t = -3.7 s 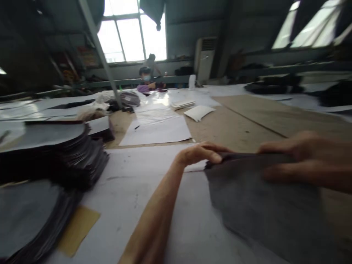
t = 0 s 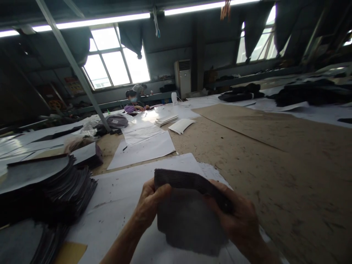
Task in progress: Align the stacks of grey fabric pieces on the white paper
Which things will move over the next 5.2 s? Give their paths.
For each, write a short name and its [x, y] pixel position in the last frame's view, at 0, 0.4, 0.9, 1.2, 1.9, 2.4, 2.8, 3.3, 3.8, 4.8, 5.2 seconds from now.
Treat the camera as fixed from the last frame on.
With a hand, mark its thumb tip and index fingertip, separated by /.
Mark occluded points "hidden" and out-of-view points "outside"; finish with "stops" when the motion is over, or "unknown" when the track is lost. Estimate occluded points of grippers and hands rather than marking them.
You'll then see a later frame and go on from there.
stack of grey fabric pieces: [191, 211] [193, 204] [193, 182] [195, 173] [197, 184] [193, 179] [192, 178] [196, 183] [197, 186] [186, 193] [178, 208]
left hand: [172, 188]/[175, 182] [178, 197]/[178, 189] [174, 174]/[174, 171] [175, 166]/[175, 161] [182, 182]/[181, 181] [179, 168]/[180, 169] [178, 174]/[179, 170] [180, 177]/[180, 172] [182, 179]/[180, 172] [171, 195]/[166, 201] [167, 197]/[167, 199]
right hand: [204, 196]/[203, 186] [206, 188]/[200, 192] [204, 164]/[201, 168] [206, 156]/[204, 158] [215, 151]/[206, 159] [209, 170]/[204, 161] [206, 170]/[205, 166] [207, 178]/[201, 170] [208, 178]/[203, 173] [203, 203]/[210, 192] [189, 200]/[196, 202]

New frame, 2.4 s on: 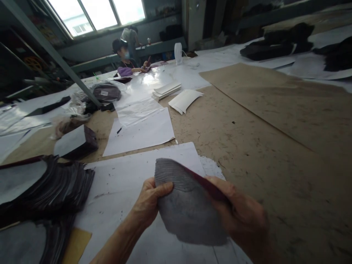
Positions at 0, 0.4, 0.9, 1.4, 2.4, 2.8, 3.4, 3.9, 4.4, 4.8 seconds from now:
stack of grey fabric pieces: [190, 204] [188, 204] [193, 207] [193, 216] [180, 207] [172, 214] [173, 207] [166, 202] [168, 204] [169, 204]
left hand: [173, 186]/[175, 183] [171, 198]/[174, 185] [174, 198]/[176, 183] [176, 202]/[175, 186] [162, 217]/[158, 217] [161, 204]/[162, 199] [155, 204]/[152, 189] [154, 195]/[153, 187] [153, 190]/[154, 180] [153, 183]/[147, 177]
right hand: [211, 193]/[207, 178] [208, 195]/[207, 186] [207, 201]/[201, 187] [209, 207]/[203, 197] [199, 222]/[209, 200] [184, 208]/[191, 204] [188, 201]/[198, 187] [184, 199]/[184, 192] [180, 184]/[181, 178] [177, 178]/[178, 172]

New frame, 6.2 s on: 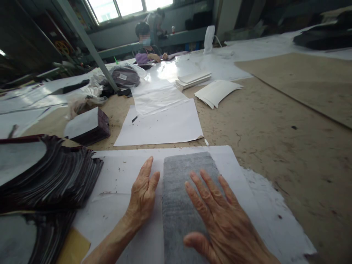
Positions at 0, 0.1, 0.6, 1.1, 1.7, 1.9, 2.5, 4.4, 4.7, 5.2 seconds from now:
stack of grey fabric pieces: [193, 207] [193, 208] [194, 211] [199, 215] [198, 209] [197, 209] [198, 231] [202, 246] [202, 240] [198, 225]
left hand: [157, 171]/[153, 158] [158, 177]/[154, 161] [173, 181]/[173, 167] [176, 180]/[170, 175] [165, 183]/[159, 191] [166, 185]/[160, 192] [148, 214]/[145, 192] [167, 231]/[168, 206] [174, 217]/[176, 199] [174, 217]/[173, 200]
right hand: [187, 242]/[187, 192] [187, 251]/[187, 196] [209, 202]/[203, 189] [211, 178]/[215, 177] [216, 183]/[229, 194] [216, 184]/[228, 194] outside/[190, 225] outside/[240, 244] [222, 217]/[213, 202] [222, 215]/[211, 198]

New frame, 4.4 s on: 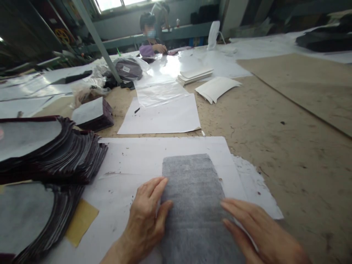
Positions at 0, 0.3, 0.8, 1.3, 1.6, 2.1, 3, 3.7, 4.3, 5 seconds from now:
stack of grey fabric pieces: [194, 209] [194, 208] [191, 198] [192, 201] [193, 200] [192, 199] [194, 201] [194, 207] [194, 208] [196, 214]
left hand: [165, 200]/[167, 181] [171, 192]/[174, 178] [172, 192]/[171, 179] [167, 180]/[161, 184] [166, 180]/[160, 186] [166, 183]/[164, 181] [167, 179]/[159, 186] [168, 192]/[168, 183] [167, 190]/[160, 199] [167, 190]/[164, 181]
right hand: [231, 222]/[224, 206] [211, 191]/[205, 179] [212, 191]/[204, 178] [210, 183]/[215, 179] [212, 182]/[220, 189] [216, 183]/[214, 179] [214, 176]/[220, 183] [216, 191]/[214, 184] [215, 189]/[230, 201] [216, 192]/[220, 187]

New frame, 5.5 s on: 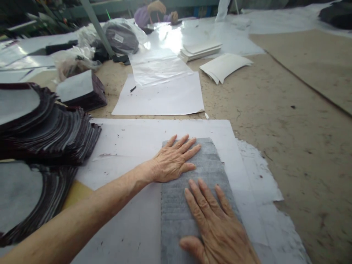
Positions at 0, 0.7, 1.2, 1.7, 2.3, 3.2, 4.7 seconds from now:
stack of grey fabric pieces: [194, 198] [199, 209] [199, 215] [195, 199] [196, 204] [198, 211] hidden
right hand: [180, 239]/[186, 192] outside/[182, 248] outside/[186, 263] [217, 239]/[219, 213] [231, 162]/[235, 147] outside/[184, 239] [223, 227]/[223, 204]

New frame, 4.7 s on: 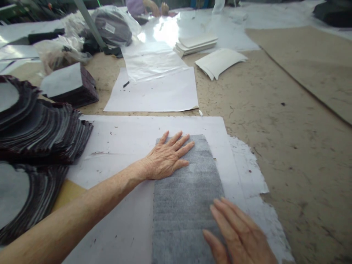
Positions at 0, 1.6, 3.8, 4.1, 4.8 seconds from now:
stack of grey fabric pieces: hidden [225, 243] [327, 230] [310, 204] [310, 204]
thin stack of grey fabric pieces: hidden [245, 217] [245, 217] [245, 217] [196, 187]
right hand: [213, 220]/[212, 198] [261, 240]/[234, 223] [346, 222]/[338, 223] unknown

